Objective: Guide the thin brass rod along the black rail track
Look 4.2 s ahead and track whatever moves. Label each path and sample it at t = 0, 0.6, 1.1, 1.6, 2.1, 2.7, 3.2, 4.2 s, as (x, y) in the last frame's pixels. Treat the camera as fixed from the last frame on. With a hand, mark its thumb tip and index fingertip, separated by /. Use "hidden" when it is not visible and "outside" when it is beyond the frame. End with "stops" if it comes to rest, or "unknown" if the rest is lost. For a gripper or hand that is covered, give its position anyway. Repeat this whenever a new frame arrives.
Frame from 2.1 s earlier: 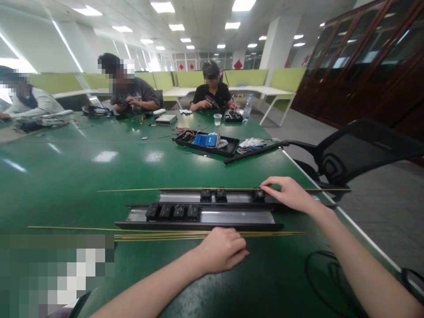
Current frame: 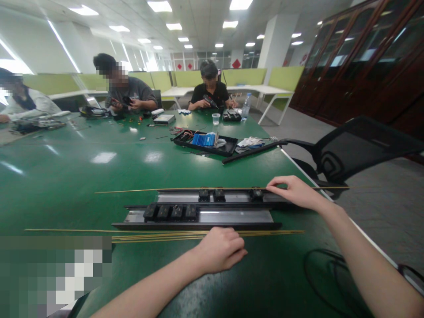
right hand: (267, 188)/(268, 192) (271, 188)/(271, 191) (280, 189)/(278, 191) (286, 189)/(284, 191) (287, 189)/(285, 191) (293, 189)/(291, 190) unknown

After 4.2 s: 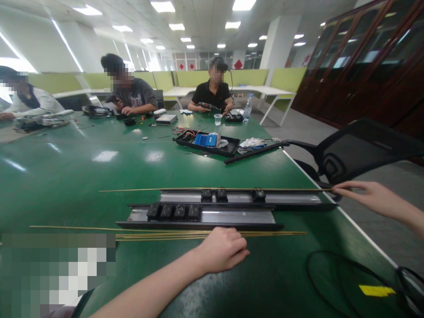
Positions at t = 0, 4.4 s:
right hand: (335, 191)/(332, 191) (357, 182)/(365, 181)

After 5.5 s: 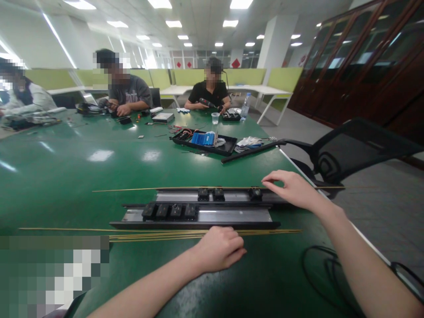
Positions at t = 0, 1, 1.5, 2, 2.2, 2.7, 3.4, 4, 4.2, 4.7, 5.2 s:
right hand: (266, 183)/(263, 185) (262, 187)/(262, 190) (262, 186)/(262, 190) (265, 187)/(264, 190) (267, 187)/(265, 190) (271, 188)/(271, 191) (276, 189)/(277, 191) (286, 188)/(287, 191) (290, 188)/(291, 191) (300, 188)/(302, 190) (317, 188)/(317, 189)

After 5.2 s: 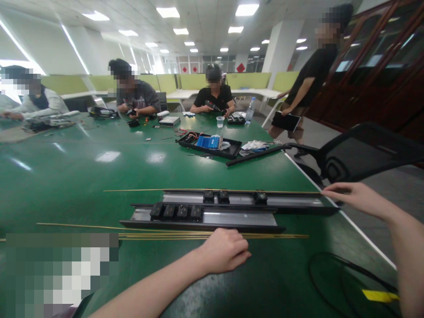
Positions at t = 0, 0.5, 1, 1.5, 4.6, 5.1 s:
right hand: (323, 193)/(323, 195) (333, 193)/(334, 194) (342, 196)/(342, 194) (356, 195)/(357, 194) unknown

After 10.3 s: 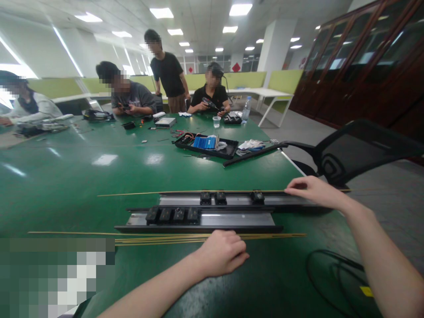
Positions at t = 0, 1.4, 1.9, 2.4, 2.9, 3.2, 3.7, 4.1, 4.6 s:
left hand: (248, 257)/(237, 257) (247, 257)/(237, 257) (247, 258)/(237, 256) (247, 257)/(238, 257) (247, 256)/(238, 256) (247, 253)/(246, 249) (245, 252)/(253, 239) (245, 251)/(248, 245) (245, 252)/(248, 246)
right hand: (284, 190)/(286, 194) (294, 191)/(296, 194) (299, 191)/(300, 194) (304, 191)/(305, 193) (303, 190)/(304, 192) (303, 189)/(304, 190) (300, 188)/(302, 189) (300, 187)/(302, 187) (305, 187)/(305, 187)

